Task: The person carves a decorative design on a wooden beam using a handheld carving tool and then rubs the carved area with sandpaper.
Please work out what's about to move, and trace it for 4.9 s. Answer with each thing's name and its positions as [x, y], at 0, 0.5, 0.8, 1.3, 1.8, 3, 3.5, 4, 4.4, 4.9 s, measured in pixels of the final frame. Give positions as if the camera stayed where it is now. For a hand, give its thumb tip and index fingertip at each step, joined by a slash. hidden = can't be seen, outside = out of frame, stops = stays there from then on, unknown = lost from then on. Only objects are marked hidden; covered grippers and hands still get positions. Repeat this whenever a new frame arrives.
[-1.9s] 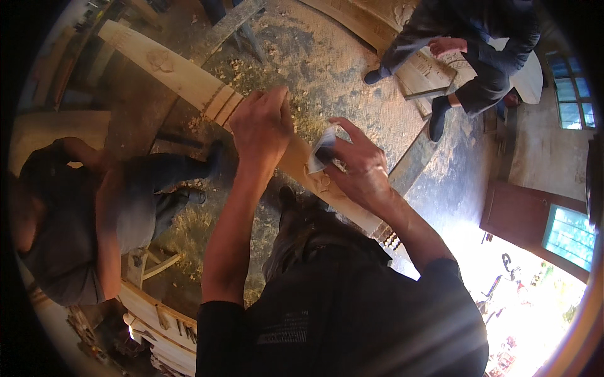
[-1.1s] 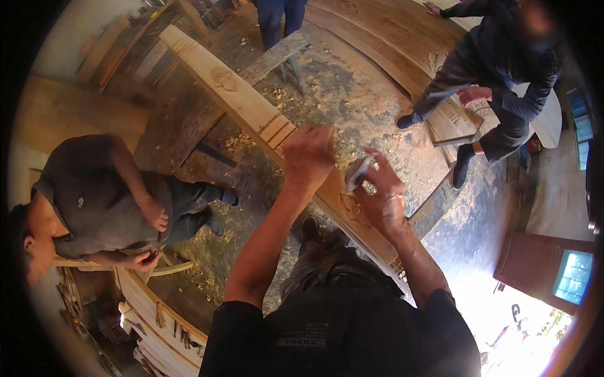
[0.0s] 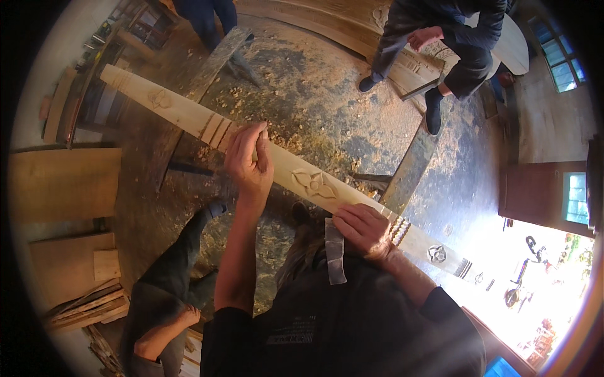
grey sandpaper strip: [335, 251] [330, 250] [334, 252] [344, 257] [344, 246] [340, 184] [337, 183] [336, 181] [335, 177] [331, 184]
left hand: [263, 132]/[263, 123] [283, 150]/[285, 143] [291, 148]/[294, 141] [292, 143]/[294, 138] [295, 148]/[297, 141] [293, 147]/[296, 140] [291, 149]/[296, 140] [290, 151]/[296, 139] [293, 146]/[296, 139] [293, 144]/[296, 140]
right hand: [343, 233]/[335, 218] [342, 233]/[333, 217] [344, 232]/[334, 214] [336, 238]/[331, 220] [355, 233]/[328, 221] [337, 184]/[341, 181] [331, 182]/[333, 175] [331, 183]/[331, 176] [330, 179]/[330, 169] [325, 185]/[332, 177]

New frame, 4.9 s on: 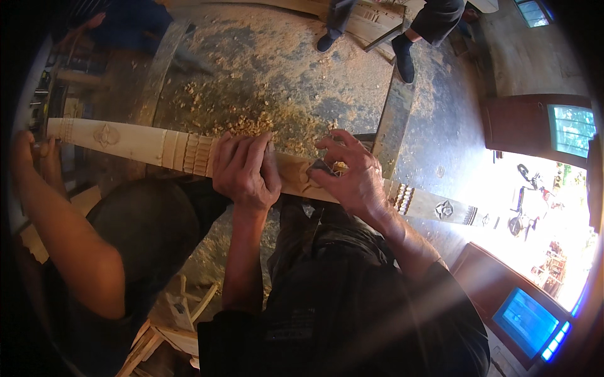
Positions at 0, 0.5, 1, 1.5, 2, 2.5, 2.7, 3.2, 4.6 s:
grey sandpaper strip: [321, 169] [339, 183] [328, 184] [334, 177] [307, 193] [318, 210] [321, 213] [319, 208] [329, 198]
left hand: [267, 139]/[269, 131] [270, 141]/[270, 132] [284, 152]/[279, 146] [323, 167]/[319, 162] [300, 178]/[295, 175] [307, 187]/[306, 187] [307, 188]/[305, 185] [242, 126]/[234, 129] [250, 110]/[242, 118]
right hand: [315, 172]/[320, 160] [331, 155]/[322, 146] [336, 162]/[328, 150] [340, 154]/[332, 145] [323, 166]/[317, 153] [332, 199]/[323, 180] [329, 199]/[317, 177] [325, 200]/[314, 177] [319, 195]/[312, 172]

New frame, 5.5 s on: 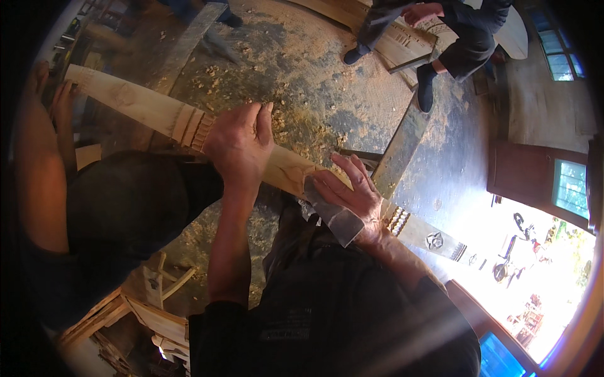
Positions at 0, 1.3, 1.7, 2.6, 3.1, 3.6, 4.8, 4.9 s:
grey sandpaper strip: [333, 212] [311, 203] [312, 203] [314, 206] [306, 200] [338, 255] [314, 221] [316, 226]
left hand: [267, 104]/[260, 112] [223, 112]/[224, 100] [223, 113]/[224, 102] [224, 113]/[226, 100] [225, 111]/[226, 100] [223, 127]/[222, 113] [320, 241]/[313, 213] [289, 208]/[278, 185]
right hand: [320, 198]/[316, 183] [300, 189]/[298, 175] [303, 195]/[300, 177] [302, 197]/[296, 175] [299, 192]/[294, 175] [335, 237]/[328, 222] [332, 213]/[323, 190] [333, 212]/[321, 189]

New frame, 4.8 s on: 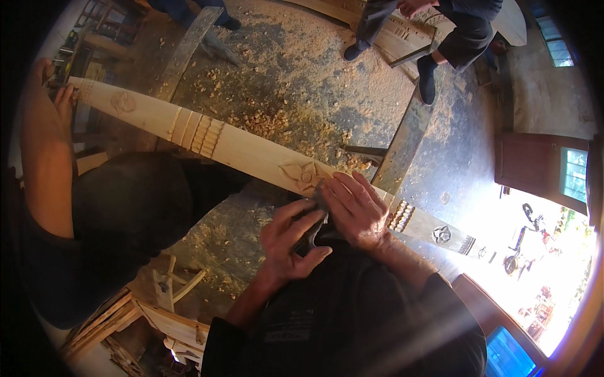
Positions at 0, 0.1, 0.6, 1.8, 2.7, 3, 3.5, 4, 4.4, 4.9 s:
grey sandpaper strip: [316, 219] [319, 223] [301, 217] [318, 218] [332, 219] [329, 220] [336, 222] [328, 217] [347, 225] [308, 219]
left hand: [322, 239]/[314, 210] [289, 205]/[278, 183] [259, 112]/[252, 110] stops
right hand: [335, 210]/[325, 187] [336, 208]/[323, 186] [322, 201]/[308, 180] [331, 202]/[316, 180] [338, 203]/[325, 182] [337, 201]/[324, 183] [340, 201]/[327, 187] [343, 194]/[331, 180] [351, 208]/[341, 189] [325, 202]/[307, 184]

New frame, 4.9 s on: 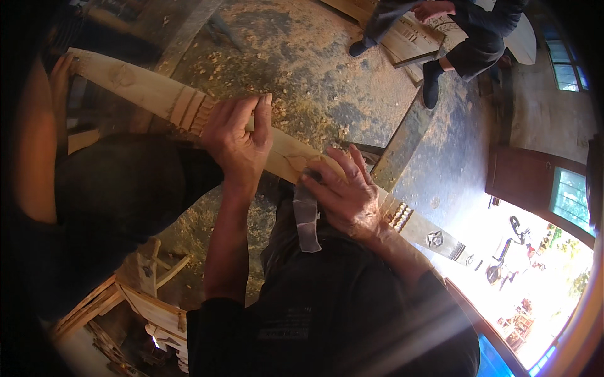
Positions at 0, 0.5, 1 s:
grey sandpaper strip: [306, 214] [310, 217] [341, 134]
right hand: [324, 197]/[309, 177] [325, 202]/[310, 182] [344, 161]/[338, 151]

